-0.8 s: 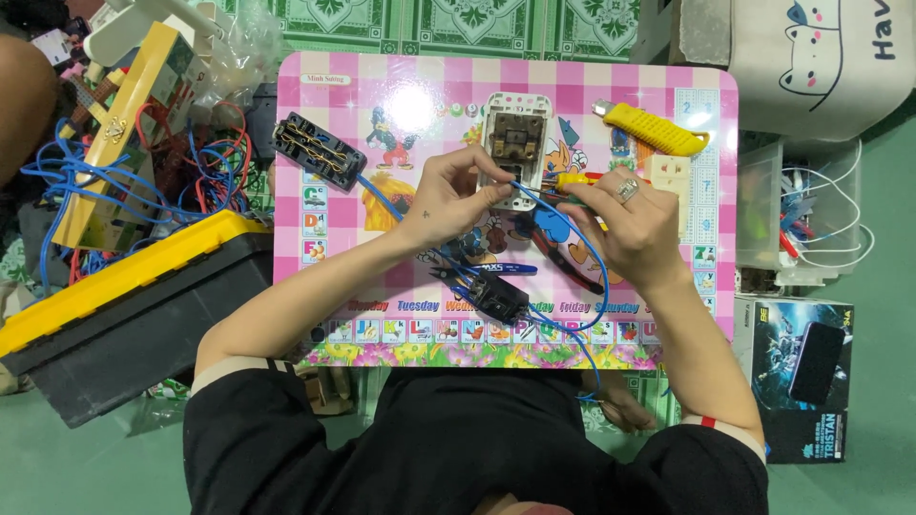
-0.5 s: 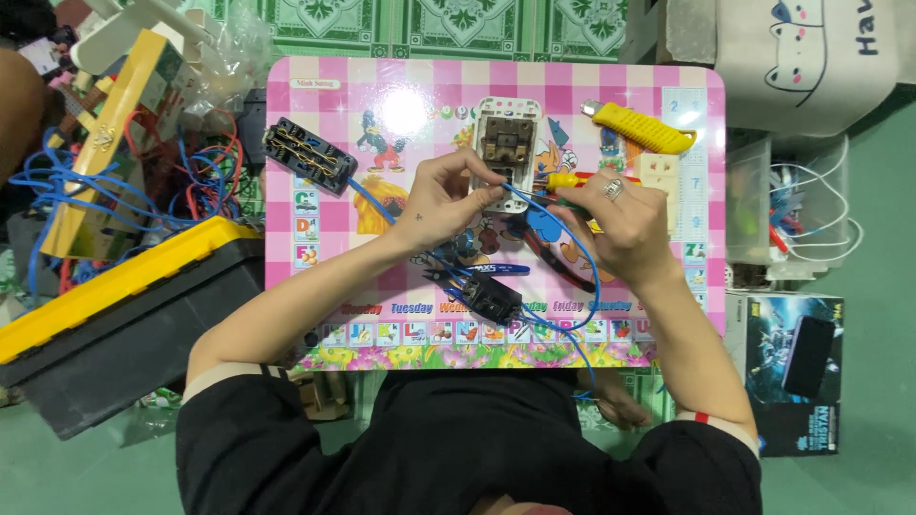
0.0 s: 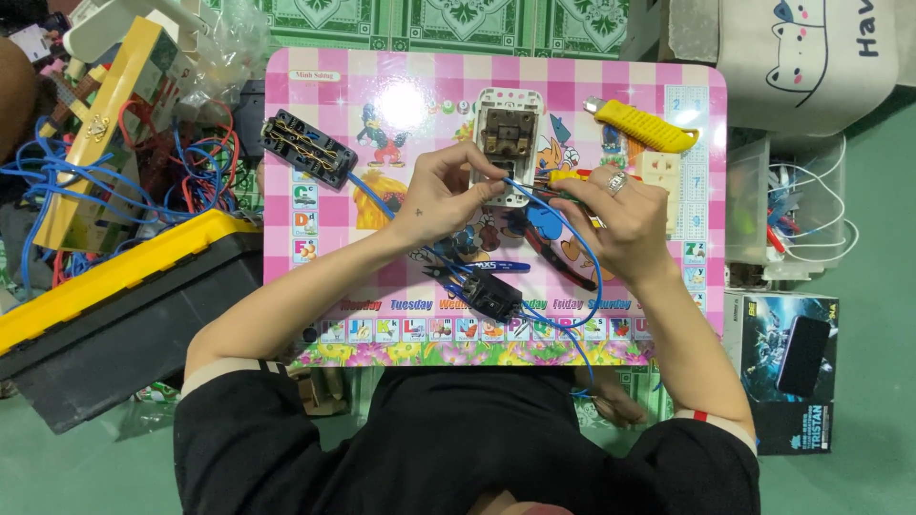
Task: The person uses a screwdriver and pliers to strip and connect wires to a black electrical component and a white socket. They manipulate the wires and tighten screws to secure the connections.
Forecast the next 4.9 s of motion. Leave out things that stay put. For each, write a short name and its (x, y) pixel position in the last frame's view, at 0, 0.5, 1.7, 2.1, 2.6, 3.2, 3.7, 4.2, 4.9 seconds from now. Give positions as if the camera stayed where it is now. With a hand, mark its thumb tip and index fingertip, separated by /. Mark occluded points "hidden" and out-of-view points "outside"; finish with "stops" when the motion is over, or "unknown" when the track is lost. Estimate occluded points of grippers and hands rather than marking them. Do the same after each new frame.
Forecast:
white socket: (507, 143) (510, 141) (506, 141) (511, 142) (510, 142) (515, 140) (512, 141) (483, 109) (497, 128)
green-handled screwdriver: (564, 195) (575, 202) (565, 199) (577, 208) (564, 197) (580, 207) (583, 198) (605, 165) (596, 169)
looped blue wire: (593, 256) (596, 256) (597, 254) (611, 257) (612, 254) (607, 256) (567, 246) (553, 244) (525, 262)
left hand: (503, 180)/(502, 173) (507, 180)/(505, 173) (508, 179)/(505, 169) (507, 183)/(508, 178) (506, 181)/(513, 166) (505, 180)/(515, 163) (482, 142)/(506, 143) (468, 131)/(470, 135) (469, 140)/(479, 143)
right hand: (556, 191)/(556, 182) (558, 195)/(556, 201) (551, 192)/(554, 186) (546, 202)/(541, 208) (555, 197)/(554, 185) (555, 202)/(550, 199) (562, 194)/(555, 177) (603, 167)/(601, 153) (588, 174)/(587, 156)

